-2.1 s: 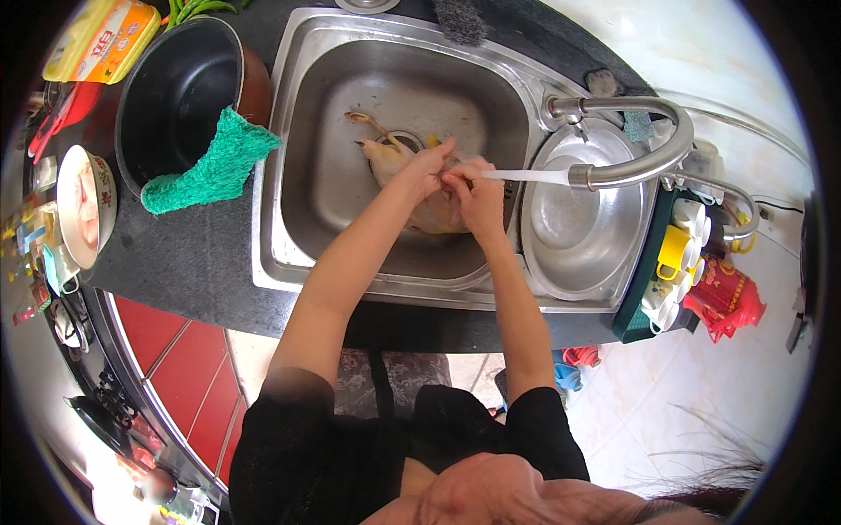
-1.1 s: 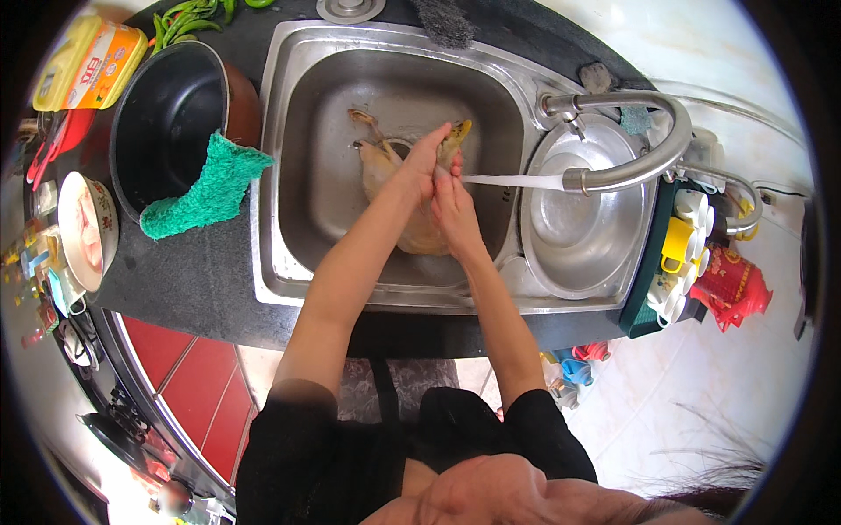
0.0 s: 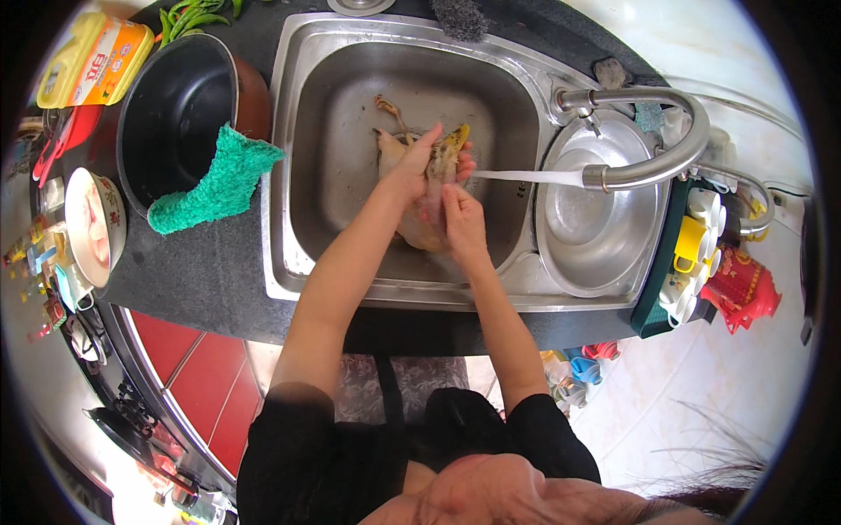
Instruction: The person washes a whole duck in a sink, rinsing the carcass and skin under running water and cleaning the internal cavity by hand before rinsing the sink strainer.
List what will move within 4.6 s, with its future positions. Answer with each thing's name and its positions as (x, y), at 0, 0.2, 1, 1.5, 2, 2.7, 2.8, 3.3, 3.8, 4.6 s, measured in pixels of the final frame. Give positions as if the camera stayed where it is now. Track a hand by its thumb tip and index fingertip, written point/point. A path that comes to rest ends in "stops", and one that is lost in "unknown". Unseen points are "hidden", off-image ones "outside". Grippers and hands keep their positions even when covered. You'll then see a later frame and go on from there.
left hand: (454, 129)/(464, 146) (446, 134)/(447, 145) (415, 105)/(437, 117) (436, 122)/(456, 130) (426, 143)/(445, 152) (427, 143)/(449, 150) (421, 139)/(443, 146) (437, 139)/(457, 150) (443, 146)/(462, 156) (456, 142)/(470, 152)
right hand: (444, 191)/(435, 200) (451, 179)/(450, 186) (431, 206)/(428, 196) (460, 176)/(464, 170) (441, 168)/(443, 167) (448, 159)/(451, 155) (446, 171)/(448, 167) (455, 165)/(455, 163) (466, 175)/(465, 173) (473, 165)/(472, 158)

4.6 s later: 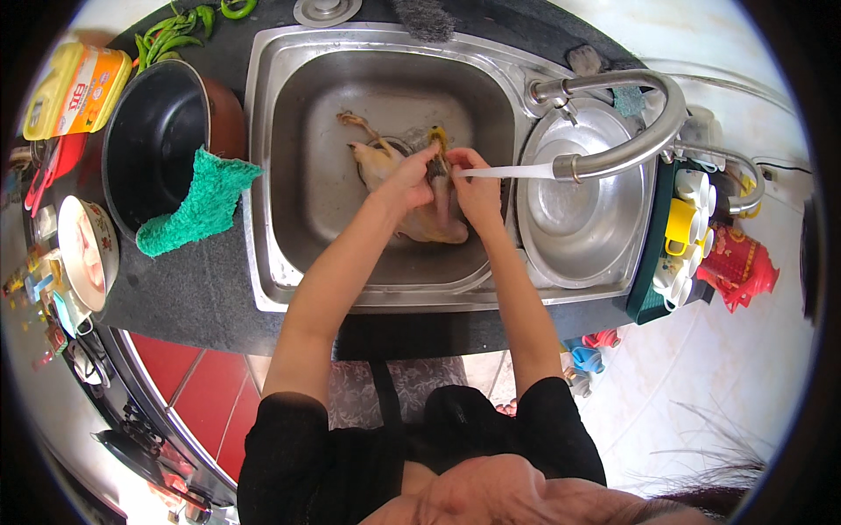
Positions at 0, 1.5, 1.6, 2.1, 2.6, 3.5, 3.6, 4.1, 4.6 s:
left hand: (435, 144)/(450, 152) (437, 154)/(440, 156) (434, 154)/(439, 157) (432, 154)/(434, 158) (430, 150)/(432, 157) (431, 160)/(436, 163) (433, 162)/(439, 166) stops

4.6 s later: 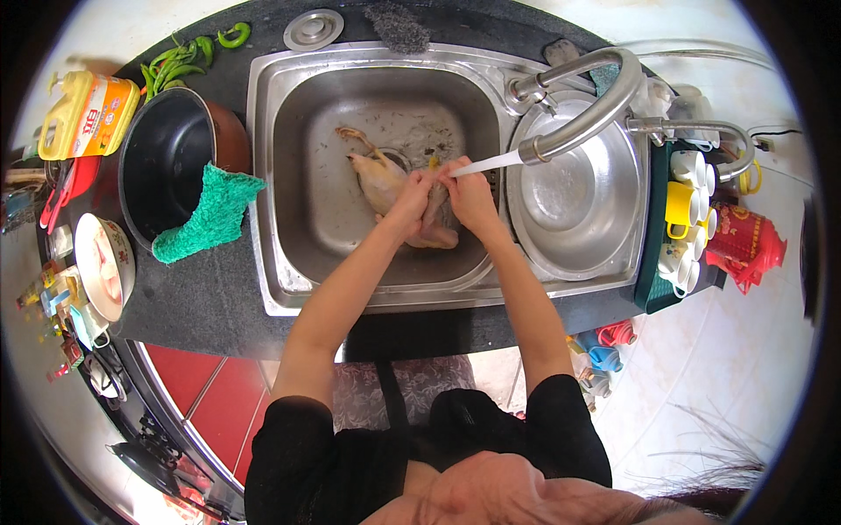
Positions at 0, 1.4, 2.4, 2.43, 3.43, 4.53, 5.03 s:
whole plucked duck: (407, 203) (379, 162) (436, 314) (451, 315) (556, 214) (565, 205) (565, 205)
left hand: (426, 171)/(437, 175) (406, 184)/(407, 188) (399, 323)/(375, 371) (423, 325)/(396, 373) (548, 227)/(534, 213) (349, 222)/(351, 215) (375, 208)/(375, 195)
right hand: (444, 179)/(444, 173) (390, 101)/(370, 96) (486, 249)/(428, 240) (506, 254)/(452, 239) (563, 138)/(581, 116) (552, 103)/(567, 100) (400, 203)/(396, 186)

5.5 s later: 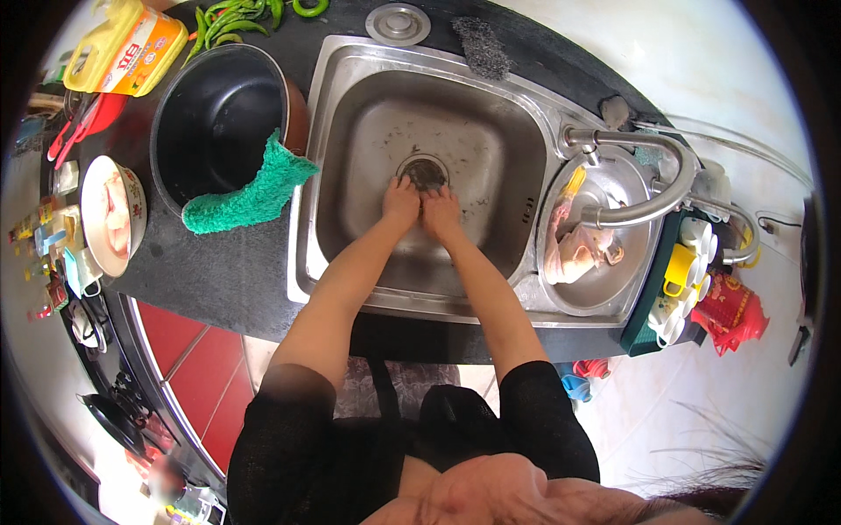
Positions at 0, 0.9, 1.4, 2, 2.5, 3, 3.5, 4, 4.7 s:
metal sink strainer basket: (423, 176) (423, 176) (423, 176) (423, 176) (425, 180) (428, 180) (438, 222) (483, 268) (534, 465)
left hand: (413, 206)/(412, 196) (411, 205)/(414, 192) (410, 206)/(414, 192) (387, 187)/(385, 172) (411, 184)/(412, 170) (410, 183)/(413, 163) (404, 218)/(400, 188) (400, 255)/(401, 227) (437, 364)/(449, 355)
right hand: (427, 210)/(427, 199) (432, 212)/(426, 194) (433, 215)/(426, 194) (432, 213)/(425, 194) (439, 217)/(430, 195) (439, 201)/(436, 177) (455, 251)/(454, 228) (455, 265)/(461, 260) (515, 447)/(518, 447)

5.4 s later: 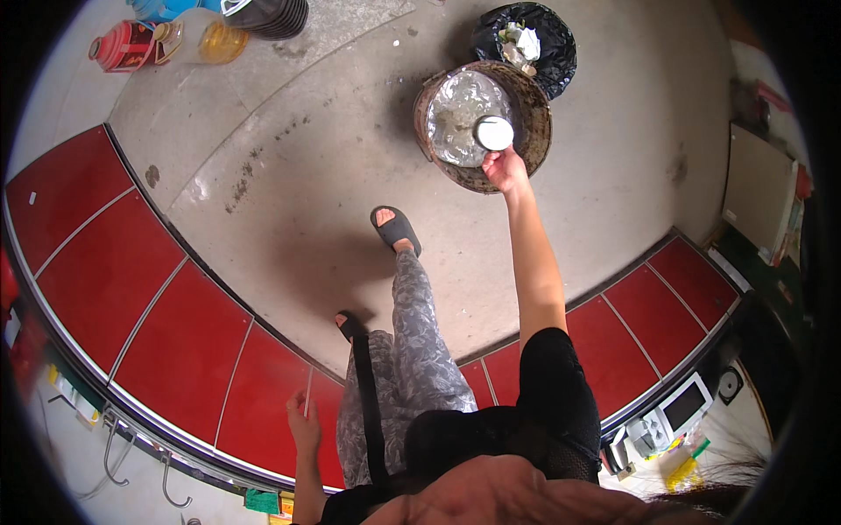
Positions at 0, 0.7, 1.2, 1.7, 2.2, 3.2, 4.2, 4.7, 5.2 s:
metal sink strainer basket: (494, 134) (489, 145) (277, 318) (258, 513) (261, 520) outside outside (181, 515) (272, 517)
left hand: (312, 402)/(303, 392) (330, 407)/(328, 398) (329, 434)/(326, 426) (284, 516)/(272, 501) (258, 521)/(251, 513) outside outside (136, 510)/(152, 505) outside/(265, 514)
right hand: (509, 142)/(494, 144) (507, 148)/(497, 157) (321, 334)/(310, 328) (263, 514)/(260, 512) (261, 524)/outside outside outside (633, 206)/(671, 144) (205, 330)/(204, 322)

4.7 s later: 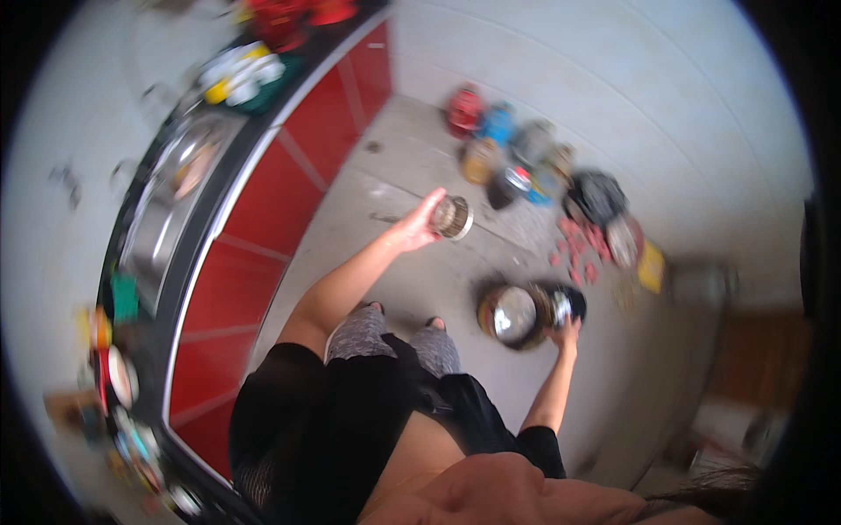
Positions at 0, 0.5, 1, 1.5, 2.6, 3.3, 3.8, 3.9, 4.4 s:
metal sink strainer basket: (451, 217) (255, 287) (163, 321) (155, 282) (189, 234) (180, 229) (180, 229) (180, 231) (187, 237)
left hand: (443, 191)/(459, 206) (234, 290)/(257, 280) (152, 331)/(163, 314) (144, 286)/(156, 278) (182, 231)/(188, 228) (174, 228)/(180, 230) (173, 232)/(181, 227) (171, 233)/(179, 227) (175, 236)/(179, 238)
right hand: (559, 320)/(578, 305) (439, 228)/(438, 227) (220, 224)/(220, 226) (158, 179)/(162, 178) (184, 230)/(186, 222) (178, 224)/(177, 228) (182, 221)/(181, 224) (183, 223)/(182, 226) (181, 229)/(182, 236)

